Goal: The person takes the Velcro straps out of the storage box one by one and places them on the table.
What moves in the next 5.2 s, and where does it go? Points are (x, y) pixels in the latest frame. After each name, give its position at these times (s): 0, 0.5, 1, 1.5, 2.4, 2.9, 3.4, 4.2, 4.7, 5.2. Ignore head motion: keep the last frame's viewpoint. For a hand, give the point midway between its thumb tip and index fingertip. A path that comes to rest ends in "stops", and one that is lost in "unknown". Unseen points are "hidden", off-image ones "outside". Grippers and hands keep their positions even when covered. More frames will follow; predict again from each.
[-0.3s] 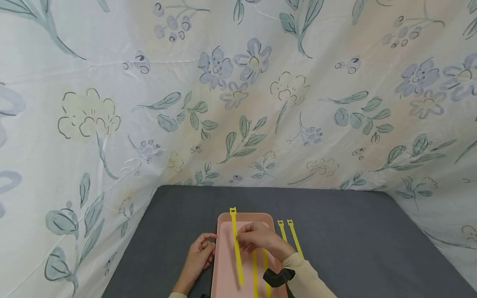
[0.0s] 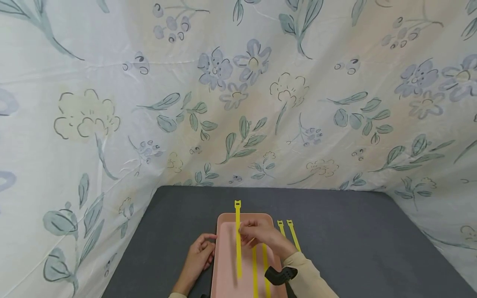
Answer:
yellow Velcro strap: (238, 238) (242, 232) (250, 221) (260, 221) (285, 215) (308, 217) (318, 226) (317, 243) (316, 248) (313, 249)
right hand: (240, 233) (244, 226) (250, 216) (260, 209) (282, 204) (304, 207) (315, 216) (314, 234) (314, 242) (313, 245)

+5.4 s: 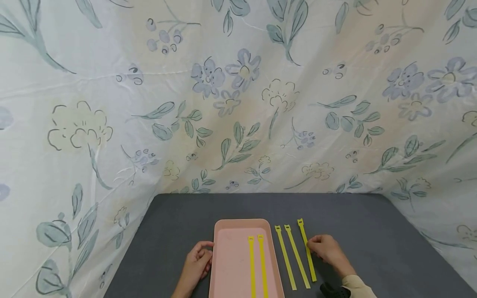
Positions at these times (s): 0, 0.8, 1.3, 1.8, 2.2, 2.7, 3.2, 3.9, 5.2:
right hand: (311, 248) (310, 247) (305, 222) (271, 210) (258, 223) (251, 243) (252, 255) (255, 258) (258, 256)

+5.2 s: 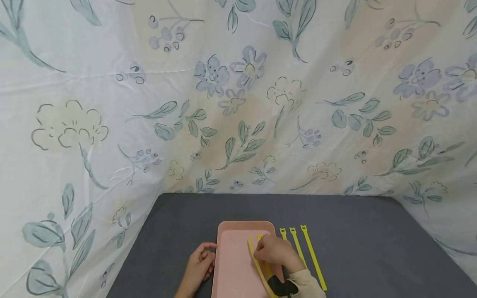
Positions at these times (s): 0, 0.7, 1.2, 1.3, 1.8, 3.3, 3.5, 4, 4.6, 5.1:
yellow Velcro strap: (259, 269) (250, 255) (248, 249) (249, 248) (250, 237) (274, 222) (275, 215) (299, 227) (335, 221) (339, 230)
right hand: (262, 260) (250, 246) (249, 239) (250, 236) (254, 229) (276, 209) (279, 209) (303, 215) (336, 208) (338, 216)

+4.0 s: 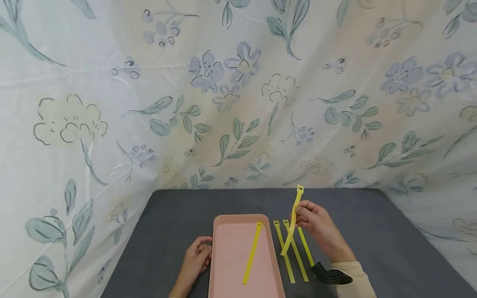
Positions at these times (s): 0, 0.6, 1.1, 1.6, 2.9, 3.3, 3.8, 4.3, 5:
yellow Velcro strap: (293, 221) (327, 215) (331, 223) (326, 231) (315, 240) (316, 244) stops
right hand: (296, 209) (328, 202) (330, 210) (325, 221) (318, 233) (318, 235) stops

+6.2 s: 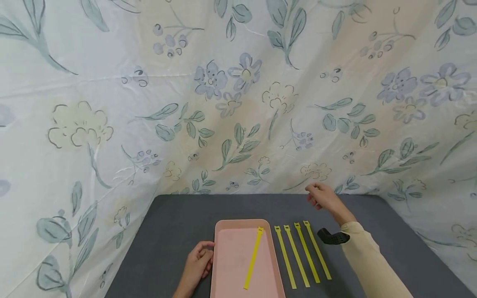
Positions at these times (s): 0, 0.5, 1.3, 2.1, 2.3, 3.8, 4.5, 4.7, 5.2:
right hand: (308, 190) (296, 177) (271, 182) (262, 202) (259, 208) (254, 241) (252, 240) (253, 241) (252, 244)

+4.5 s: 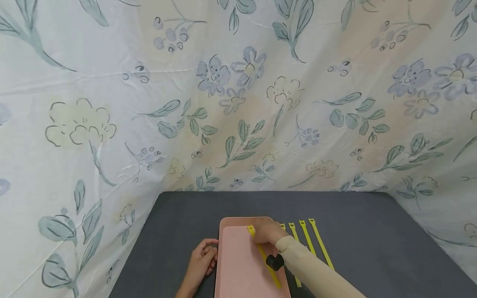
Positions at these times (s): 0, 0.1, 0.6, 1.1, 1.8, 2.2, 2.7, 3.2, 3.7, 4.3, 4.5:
yellow Velcro strap: (265, 257) (265, 256) (260, 255) (259, 255) (260, 253) (257, 249) (248, 245) (248, 231) (252, 211) (263, 195) (270, 192)
right hand: (257, 238) (258, 240) (257, 243) (256, 243) (256, 242) (252, 243) (241, 237) (241, 219) (245, 200) (257, 181) (263, 178)

